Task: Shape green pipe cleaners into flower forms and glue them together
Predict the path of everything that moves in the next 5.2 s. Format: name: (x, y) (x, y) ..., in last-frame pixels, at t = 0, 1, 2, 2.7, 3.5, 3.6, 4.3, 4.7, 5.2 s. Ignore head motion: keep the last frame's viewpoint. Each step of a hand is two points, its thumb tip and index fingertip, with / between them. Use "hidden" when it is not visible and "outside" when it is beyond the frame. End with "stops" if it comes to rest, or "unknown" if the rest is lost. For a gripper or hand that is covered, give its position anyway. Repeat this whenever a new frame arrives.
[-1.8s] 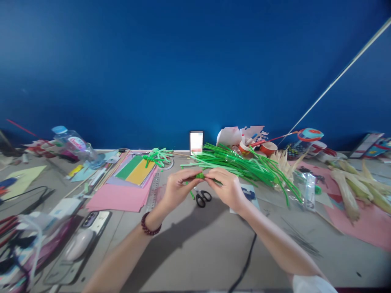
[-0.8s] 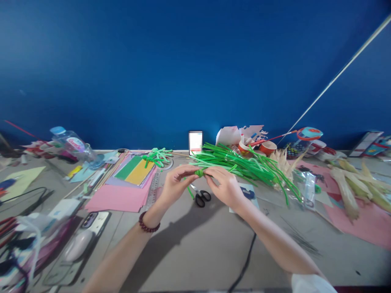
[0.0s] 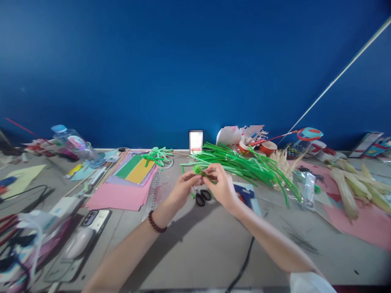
green pipe cleaner flower bud: (199, 170) (206, 170) (208, 170) (206, 171) (204, 168) (204, 168) (198, 177) stops
left hand: (201, 177)/(201, 176) (202, 177)/(202, 184) (204, 175)/(202, 186) (204, 176)/(200, 187) (205, 179)/(205, 188) (206, 180)/(207, 189) (202, 181)/(206, 175) stops
right hand: (203, 179)/(207, 172) (203, 175)/(202, 175) (203, 175)/(203, 177) (202, 179)/(204, 182) (202, 174)/(195, 176) (201, 174)/(195, 177) (204, 180)/(200, 185) stops

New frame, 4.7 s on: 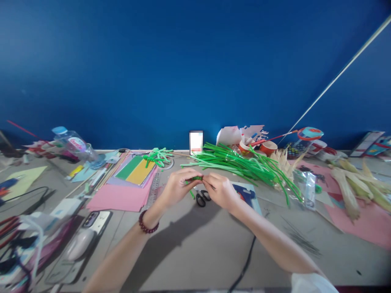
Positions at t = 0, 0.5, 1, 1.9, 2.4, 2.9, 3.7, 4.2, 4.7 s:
long light green pipe cleaner: (211, 165) (211, 165) (211, 165) (211, 165) (206, 163) (205, 158) (210, 141) stops
left hand: (202, 182)/(205, 177) (199, 182)/(203, 176) (199, 181)/(201, 175) (180, 172)/(180, 172) (188, 164)/(192, 164) (198, 157)/(199, 157) (194, 160)/(197, 161) (195, 161)/(197, 164) (187, 167)/(189, 170)
right hand: (204, 180)/(201, 187) (205, 181)/(200, 186) (201, 184)/(199, 187) (204, 186)/(203, 179) (215, 168)/(207, 163) (209, 163)/(207, 160) (214, 152)/(214, 149) stops

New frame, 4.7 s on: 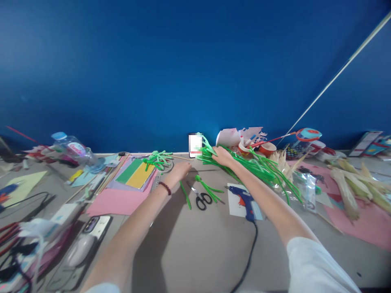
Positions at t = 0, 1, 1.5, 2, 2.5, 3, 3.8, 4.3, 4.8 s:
short green pipe cleaner: (186, 195) (186, 195) (186, 195) (186, 195) (186, 195) (175, 196) (170, 208) stops
long light green pipe cleaner: (208, 144) (217, 167) stops
bunch of thin floral wires: (205, 170) (204, 172) (202, 171) (199, 168) (190, 152) (194, 161) (184, 142) (184, 139) (183, 152)
left hand: (186, 170)/(189, 173) (189, 172)/(190, 174) (190, 172)/(192, 173) (192, 167)/(194, 167) (188, 161)/(190, 160) (180, 170)/(180, 173) (194, 146)/(198, 152) (191, 143)/(191, 150) (188, 140)/(188, 151)
right hand: (213, 155)/(212, 151) (213, 177)/(213, 172) (210, 174)/(209, 173) (204, 172)/(203, 173) (205, 163)/(203, 168) (205, 164)/(206, 170) (189, 158)/(192, 164) (181, 161)/(183, 162) (180, 167)/(180, 168)

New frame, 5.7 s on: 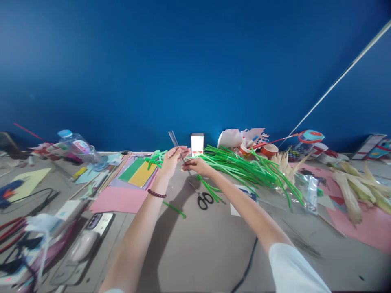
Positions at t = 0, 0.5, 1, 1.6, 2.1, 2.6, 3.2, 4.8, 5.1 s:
bunch of thin floral wires: (179, 151) (179, 155) (187, 161) (191, 165) (189, 167) (189, 168) (189, 167) (189, 171) (189, 172)
left hand: (182, 148)/(186, 148) (178, 150)/(181, 149) (171, 154)/(173, 153) (177, 156)/(179, 155) (178, 159)/(181, 159) (179, 159)/(180, 159) (179, 157)/(180, 158) (175, 166)/(172, 164) (178, 168)/(177, 165)
right hand: (184, 168)/(182, 167) (192, 166)/(191, 168) (201, 169)/(200, 170) (254, 159)/(250, 162) (290, 187)/(283, 185) (291, 241)/(289, 227) (299, 201)/(295, 198) (202, 171)/(201, 174) unknown

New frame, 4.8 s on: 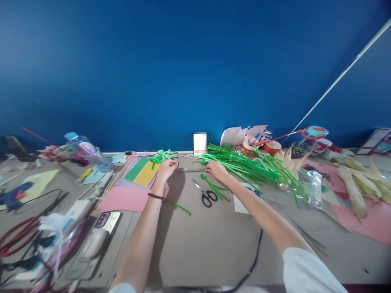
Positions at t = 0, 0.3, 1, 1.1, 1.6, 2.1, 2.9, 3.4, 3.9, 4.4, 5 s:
short green pipe cleaner: (172, 203) (172, 203) (172, 203) (172, 203) (172, 203) (172, 203) (172, 203) (176, 204) (173, 201) (147, 187) (177, 184)
clear plastic ruler: hidden hidden (159, 212) (159, 212) (159, 212) (159, 212) (160, 197) (163, 196) (164, 194) (147, 192) (190, 182)
single thin floral wire: hidden hidden (191, 161) (197, 165) (205, 166) (204, 167) (199, 172) (201, 173) (208, 186) (226, 216) (199, 171)
left hand: (178, 165)/(176, 163) (182, 167)/(180, 164) (182, 167)/(179, 161) (185, 170)/(183, 168) (204, 181)/(208, 183) (199, 181)/(203, 176) (153, 217)/(149, 215) (154, 215)/(151, 211) (151, 213)/(151, 213) (125, 206)/(123, 195) (182, 201)/(188, 190)

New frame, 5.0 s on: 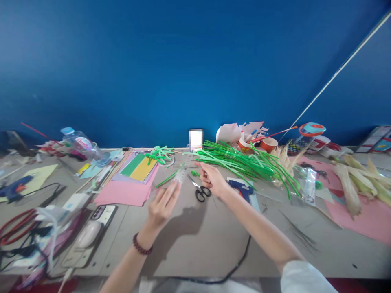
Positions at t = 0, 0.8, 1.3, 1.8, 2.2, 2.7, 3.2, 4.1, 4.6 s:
short green pipe cleaner: (167, 178) (158, 181) stops
clear plastic ruler: (180, 177) (193, 179) (199, 180) (200, 181) (199, 180) (196, 176) (197, 175) (201, 178) (201, 179)
left hand: (174, 195)/(180, 184) (194, 153)/(194, 156) (185, 151)/(185, 149) (186, 153)/(186, 150) (189, 153)/(186, 151) (186, 151)/(183, 151) (187, 152)/(181, 152) stops
right hand: (200, 164)/(196, 164) (196, 170)/(193, 174) (197, 170)/(193, 169) (197, 169)/(194, 173) (196, 171)/(193, 176) (198, 172)/(198, 170) stops

